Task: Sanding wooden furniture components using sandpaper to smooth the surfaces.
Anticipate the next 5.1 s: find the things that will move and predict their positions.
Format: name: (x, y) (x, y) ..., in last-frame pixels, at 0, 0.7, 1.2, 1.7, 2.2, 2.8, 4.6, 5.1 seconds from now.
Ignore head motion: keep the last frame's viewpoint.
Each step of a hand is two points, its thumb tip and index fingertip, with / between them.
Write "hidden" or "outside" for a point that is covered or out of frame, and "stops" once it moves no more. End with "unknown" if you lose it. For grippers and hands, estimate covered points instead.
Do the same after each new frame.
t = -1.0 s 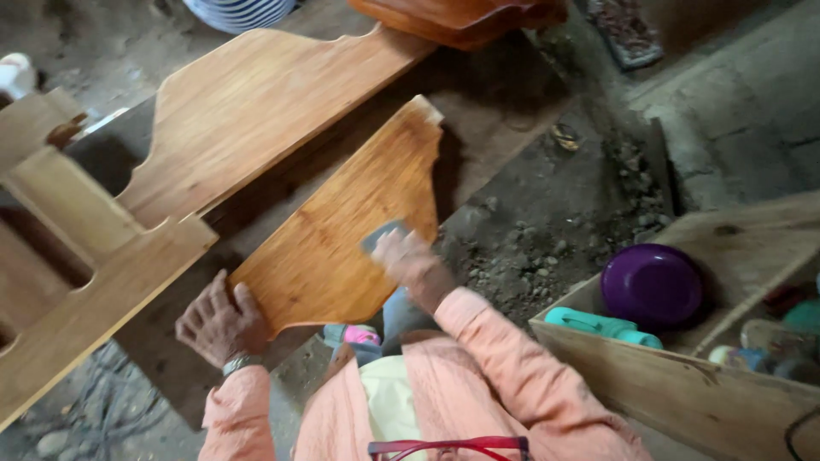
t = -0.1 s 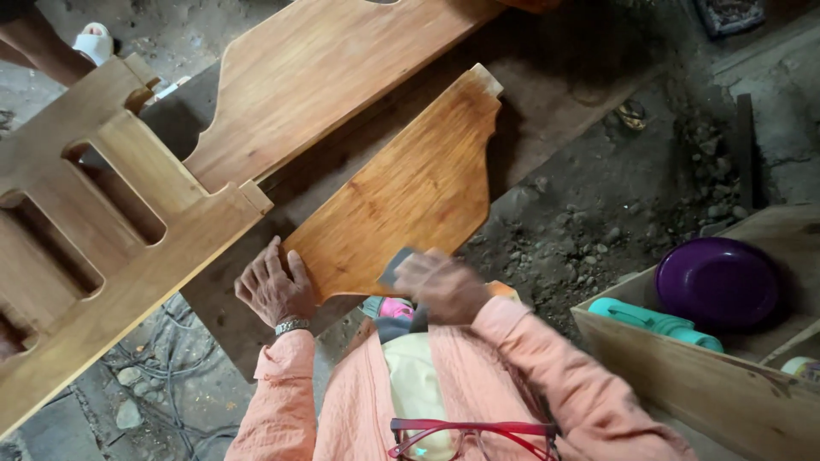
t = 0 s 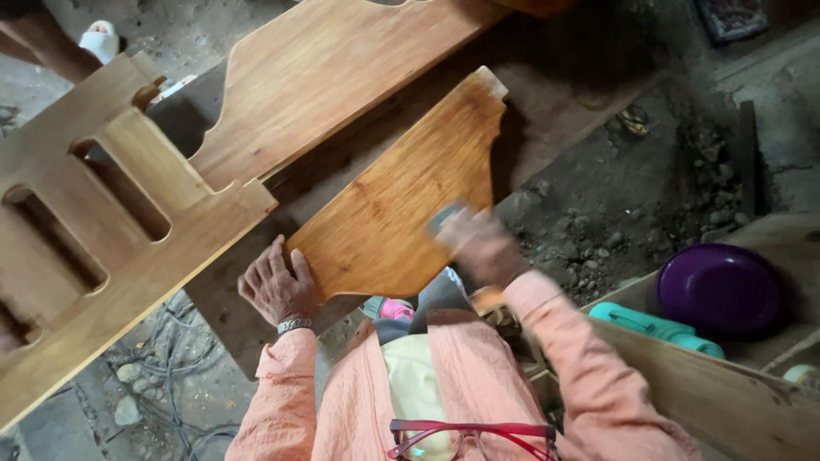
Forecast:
gray sandpaper piece: (447, 220) (447, 177) (401, 227) (482, 92) (484, 97) (482, 87) (412, 152) (369, 189)
left hand: (296, 252)/(281, 237) (298, 253)/(282, 238) (294, 247)/(278, 234) (455, 161)/(427, 135) (510, 139)/(492, 100) (514, 125)/(506, 84) (444, 176)/(434, 143) (402, 206)/(386, 179)
right hand: (462, 240)/(441, 227) (458, 178)/(456, 186) (408, 247)/(392, 238) (465, 135)/(458, 112) (513, 71)/(503, 62) (507, 60)/(493, 55) (484, 71)/(480, 63) (483, 68)/(478, 62)

